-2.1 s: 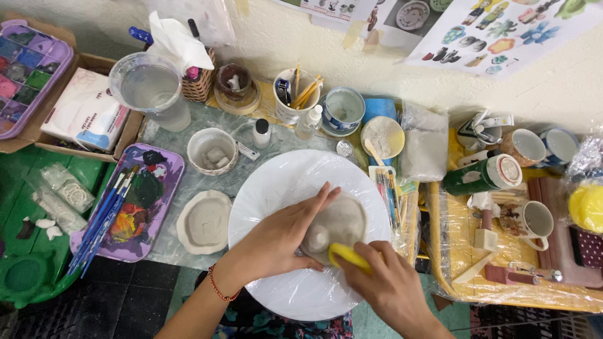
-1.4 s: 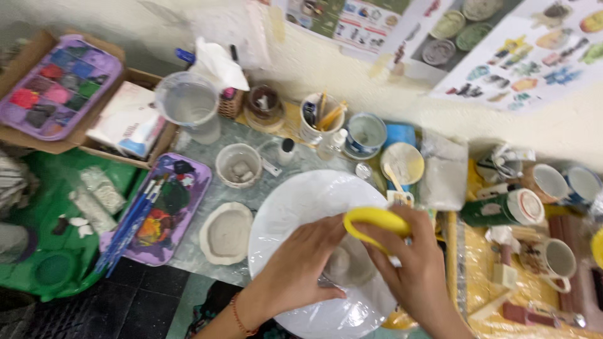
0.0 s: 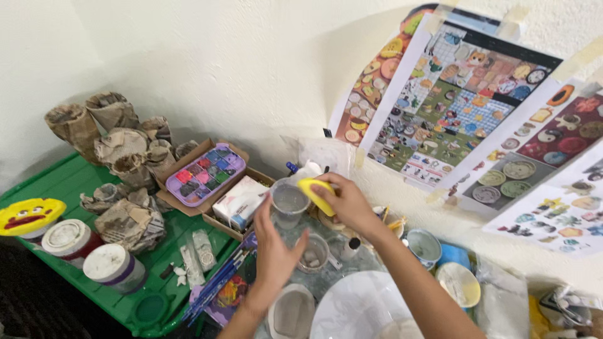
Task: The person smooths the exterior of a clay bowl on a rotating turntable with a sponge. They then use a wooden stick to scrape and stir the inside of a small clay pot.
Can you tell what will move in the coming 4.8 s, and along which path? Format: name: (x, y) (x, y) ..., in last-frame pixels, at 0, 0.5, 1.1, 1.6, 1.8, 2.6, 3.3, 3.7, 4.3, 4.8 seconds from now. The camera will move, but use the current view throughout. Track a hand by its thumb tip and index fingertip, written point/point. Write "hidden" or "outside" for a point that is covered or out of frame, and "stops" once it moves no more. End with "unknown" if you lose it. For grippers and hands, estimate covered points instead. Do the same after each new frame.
yellow sponge: (318, 195) (357, 243) outside outside outside outside (405, 334) (401, 325) (397, 314) (397, 329)
pale faceted clay dish: (292, 312) (292, 312) (293, 316) (288, 290) (352, 281) (443, 245) (451, 243) stops
clear plastic water cup: (289, 201) (289, 201) (289, 201) (289, 201) (289, 201) (289, 201) (289, 201) (290, 197) (296, 198) (309, 213)
left hand: (307, 232)/(271, 199) (307, 232)/(271, 190) (277, 311)/(276, 293) (277, 287)/(279, 262) (342, 273)/(347, 248) (440, 237)/(444, 227) (417, 239)/(431, 211) (333, 225)/(319, 186) (317, 208)/(296, 157) (335, 235)/(327, 160)
right hand: (315, 186)/(313, 185) (369, 224)/(344, 225) outside/(395, 335) outside outside outside (401, 338)/(407, 332) (388, 322)/(394, 314) (388, 326)/(397, 315) (386, 337)/(399, 326)

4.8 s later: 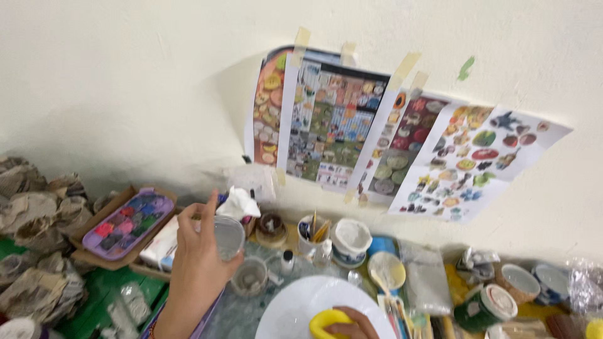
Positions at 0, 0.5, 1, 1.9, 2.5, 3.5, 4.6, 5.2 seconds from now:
yellow sponge: (330, 324) outside outside (373, 327) outside outside outside outside
clear plastic water cup: (224, 239) (223, 317) (234, 313) stops
left hand: (240, 255)/(213, 189) (242, 329)/(196, 264) (254, 324)/(224, 266) outside/(331, 310) outside/(332, 311) outside outside outside
right hand: (322, 335)/(330, 321) outside outside outside/(361, 321) outside outside outside outside

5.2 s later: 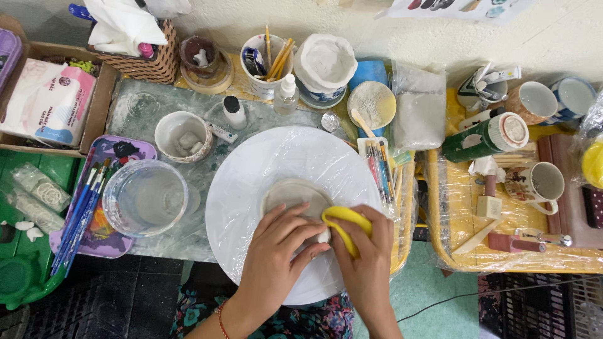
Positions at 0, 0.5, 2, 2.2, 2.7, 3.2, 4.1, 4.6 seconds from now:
yellow sponge: (346, 226) (352, 239) (328, 264) (329, 260) (335, 264) (350, 246) (371, 242) (342, 246)
round grey clay bowl with a knob: (297, 214) (298, 217) (304, 222) stops
left hand: (326, 249)/(320, 229) (326, 254)/(323, 233) (309, 265)/(308, 188) (310, 267)/(307, 188) (308, 268)/(299, 186) (314, 266)/(300, 186) (317, 268)/(298, 187) (321, 257)/(289, 183)
right hand: (334, 236)/(335, 217) (336, 246)/(341, 230) (315, 272)/(314, 255) (321, 272)/(314, 254) (328, 277)/(319, 261) (342, 261)/(334, 247) (362, 257)/(362, 237) (332, 260)/(329, 239)

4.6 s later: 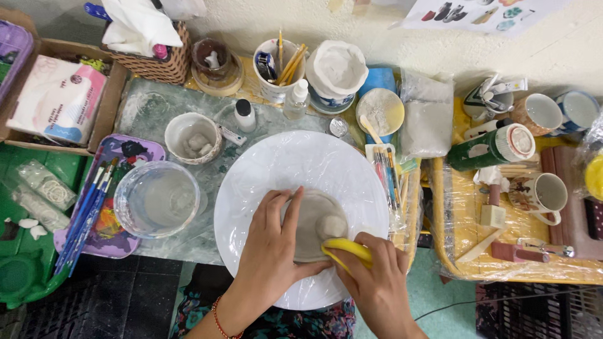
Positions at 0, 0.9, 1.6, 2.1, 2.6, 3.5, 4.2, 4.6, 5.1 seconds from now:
yellow sponge: (347, 253) (308, 221) (300, 208) (293, 198) (308, 218) hidden hidden hidden hidden
round grey clay bowl with a knob: (313, 225) (309, 223) (295, 224) (299, 226) (298, 228) (300, 229) (294, 235) (305, 234) (305, 233)
left hand: (326, 264)/(297, 189) (308, 267)/(297, 186) (307, 269)/(278, 178) (306, 273)/(278, 181) (303, 276)/(277, 183) (295, 257)/(278, 185) (303, 280)/(281, 190) (298, 259)/(285, 193) (305, 276)/(296, 193)
right hand: (337, 267)/(334, 246) (309, 246)/(309, 220) (305, 238)/(294, 206) (307, 210)/(300, 193) (318, 229)/(315, 218) (277, 247)/(276, 230) (305, 205)/(307, 200) (278, 252)/(277, 238) (357, 268)/(350, 244)

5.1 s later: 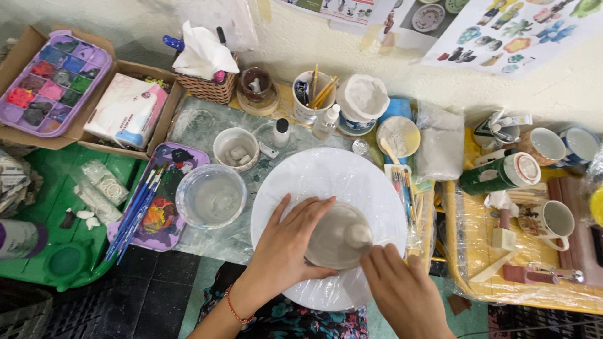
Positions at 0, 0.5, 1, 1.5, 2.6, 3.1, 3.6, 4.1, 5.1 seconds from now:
yellow sponge: hidden (366, 252) (376, 266) (361, 205) (358, 258) (358, 262) (382, 209) (396, 280) (401, 220)
round grey clay bowl with a knob: (336, 235) (341, 231) (340, 229) (339, 233) (351, 215) (350, 219) stops
left hand: (334, 277)/(331, 198) (339, 272)/(328, 192) (338, 273)/(325, 191) (331, 277)/(339, 194) (352, 256)/(349, 178) (351, 257)/(347, 180) (351, 260)/(350, 182) (362, 270)/(360, 194) (346, 263)/(325, 171)
right hand: (380, 276)/(373, 253) (369, 268)/(370, 256) (366, 257)/(373, 254) (350, 207)/(353, 201) (351, 261)/(355, 251) (350, 260)/(356, 254) (374, 207)/(378, 202) (418, 252)/(399, 251) (391, 218)/(399, 205)

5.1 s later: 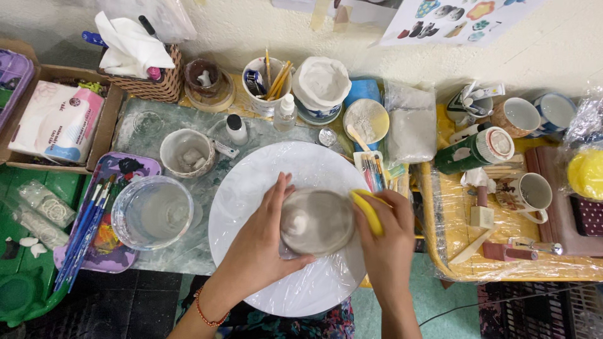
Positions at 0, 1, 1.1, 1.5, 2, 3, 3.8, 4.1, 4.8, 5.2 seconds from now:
yellow sponge: (369, 212) (372, 233) (366, 228) (333, 262) (357, 248) (361, 205) (358, 241) (353, 241) (343, 239) (329, 247)
round grey clay bowl with a knob: (317, 221) (314, 228) (308, 225) (302, 229) (310, 232) (294, 211) (293, 210) (299, 212) stops
left hand: (313, 264)/(279, 170) (318, 267)/(302, 180) (318, 270)/(284, 179) (313, 286)/(222, 192) (266, 240)/(287, 213) (295, 258)/(282, 207) (302, 234)/(310, 197) (306, 228)/(308, 190) (297, 218)/(305, 189) (298, 216)/(306, 187)
right hand: (359, 212)/(366, 196) (360, 232)/(367, 212) (364, 235)/(368, 205) (337, 225)/(331, 205) (365, 200)/(336, 200) (359, 221)/(363, 185) (363, 263)/(359, 226) (346, 247)/(350, 225) (349, 250)/(353, 220) (324, 268)/(326, 240)

